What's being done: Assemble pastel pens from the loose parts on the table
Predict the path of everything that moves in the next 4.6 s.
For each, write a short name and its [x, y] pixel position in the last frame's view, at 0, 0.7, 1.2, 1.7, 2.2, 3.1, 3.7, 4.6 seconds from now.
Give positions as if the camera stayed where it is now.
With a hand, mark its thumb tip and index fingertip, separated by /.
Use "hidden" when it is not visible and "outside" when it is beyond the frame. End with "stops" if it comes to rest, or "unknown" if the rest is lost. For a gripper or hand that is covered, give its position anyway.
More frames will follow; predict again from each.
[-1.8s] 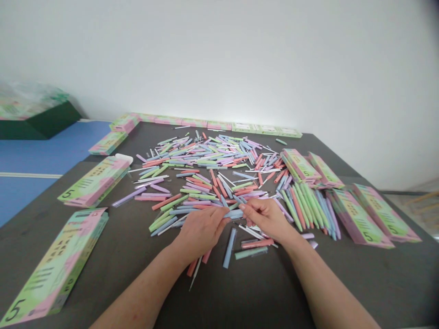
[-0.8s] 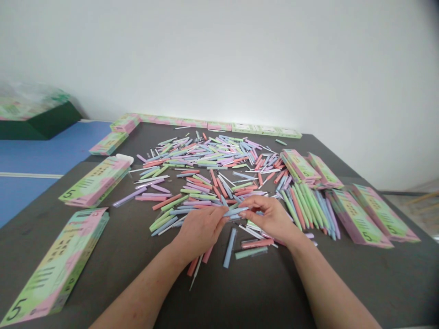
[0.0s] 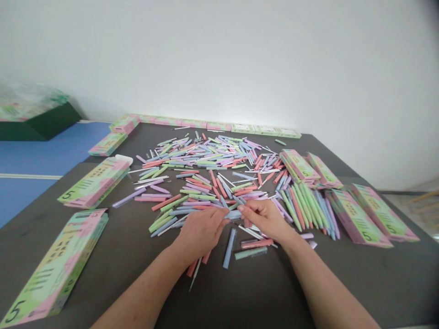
blue pen barrel: [235, 215] [234, 214] [237, 211] [236, 215] [236, 211] [235, 214] [240, 203] [258, 207]
right hand: [238, 208]/[243, 223] [237, 208]/[243, 223] [238, 216]/[236, 210] [236, 207]/[243, 227] [240, 212]/[240, 210] [236, 206]/[243, 222] [245, 200]/[242, 197] [254, 189]/[252, 195]

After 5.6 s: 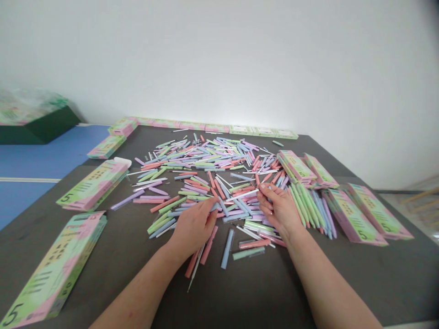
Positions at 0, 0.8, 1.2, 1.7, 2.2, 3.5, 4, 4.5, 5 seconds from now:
blue pen barrel: hidden hidden [244, 207] [251, 202] stops
white pen refill: [241, 196] [232, 205] hidden hidden hidden hidden hidden hidden hidden
coral pink pen barrel: hidden hidden hidden hidden hidden [195, 195] [198, 202] [202, 210] [202, 209]
left hand: [213, 211]/[218, 201] [209, 205]/[215, 193] [221, 215]/[221, 204] [211, 210]/[218, 200] [201, 208]/[208, 197] [201, 195]/[199, 187] unknown
right hand: [259, 187]/[261, 191] [246, 196]/[245, 197] [231, 205]/[230, 203] [252, 185]/[253, 192] [252, 188]/[256, 185] [203, 206]/[201, 207] [245, 174]/[236, 169] [242, 164]/[236, 166] [236, 166]/[234, 167]

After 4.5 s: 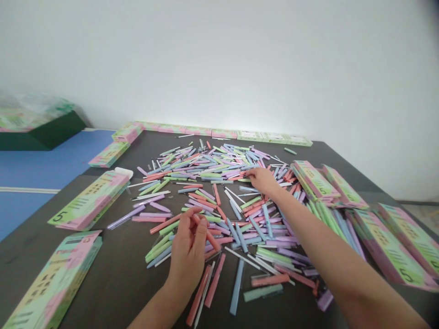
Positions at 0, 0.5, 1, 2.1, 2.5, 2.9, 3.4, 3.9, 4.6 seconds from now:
right hand: [252, 176]/[245, 176] [245, 176]/[243, 177] [255, 161]/[254, 160] [251, 175]/[250, 176] [260, 171]/[256, 170] [255, 174]/[253, 171] [252, 173]/[251, 171] [260, 169]/[254, 170] [254, 211]/[249, 211]

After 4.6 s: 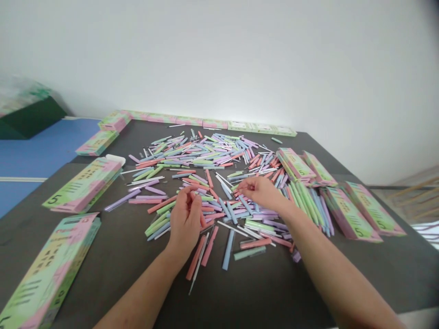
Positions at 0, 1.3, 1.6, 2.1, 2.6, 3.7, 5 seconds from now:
coral pink pen barrel: [200, 216] [199, 203] [201, 205] [200, 202] hidden [193, 198] [211, 211]
left hand: [199, 195]/[199, 191] [205, 198]/[206, 192] [206, 198]/[208, 194] [207, 198]/[209, 195] [196, 193]/[199, 190] [200, 191]/[201, 188] [225, 211]/[227, 211]
right hand: [242, 190]/[238, 191] [244, 209]/[243, 208] [248, 200]/[249, 200] [253, 193]/[253, 189] [251, 198]/[244, 196] [252, 198]/[245, 196] [224, 214]/[227, 211]

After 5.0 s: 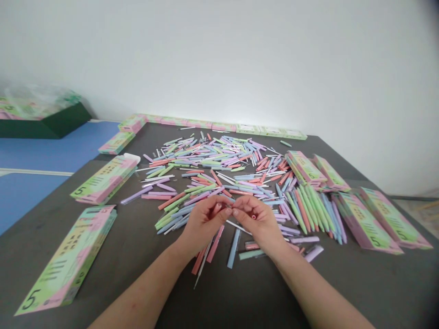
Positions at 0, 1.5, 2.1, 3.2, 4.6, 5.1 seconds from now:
coral pink pen barrel: [218, 207] [212, 204] [214, 211] [206, 204] [206, 204] [209, 207]
left hand: [232, 209]/[234, 209] [229, 204]/[229, 205] [232, 208]/[233, 209] [227, 201]/[226, 200] [227, 204]/[227, 202] [232, 207]/[229, 205]
right hand: [231, 211]/[234, 209] [242, 204]/[242, 204] [239, 207]/[238, 209] [243, 206]/[243, 203] [242, 209]/[242, 207] [243, 206]/[242, 207]

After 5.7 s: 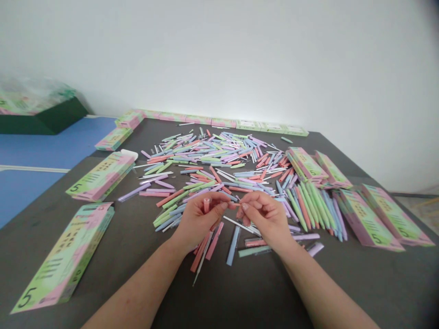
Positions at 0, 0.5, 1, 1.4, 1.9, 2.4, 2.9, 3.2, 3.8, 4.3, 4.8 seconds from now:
coral pink pen barrel: [206, 206] [209, 208] [206, 206] [207, 207] [209, 209] [211, 210] [209, 209] [208, 209] [207, 207] [206, 198] [217, 198]
left hand: [232, 205]/[231, 202] [233, 207]/[233, 204] [231, 205]/[230, 201] [230, 206]/[231, 202] [232, 208]/[234, 205] [236, 209]/[236, 211] [234, 209]/[232, 208] [231, 209]/[230, 208] [228, 206]/[228, 199] [201, 183]/[208, 192] [215, 190]/[213, 194]
right hand: [242, 205]/[242, 206] [241, 205]/[241, 207] [243, 205]/[242, 206] [243, 206]/[242, 207] [242, 209]/[238, 207] [237, 215]/[238, 210] [238, 209]/[237, 207] [235, 207]/[231, 208] [234, 205]/[232, 208] [238, 204]/[236, 205] [239, 204]/[238, 205]

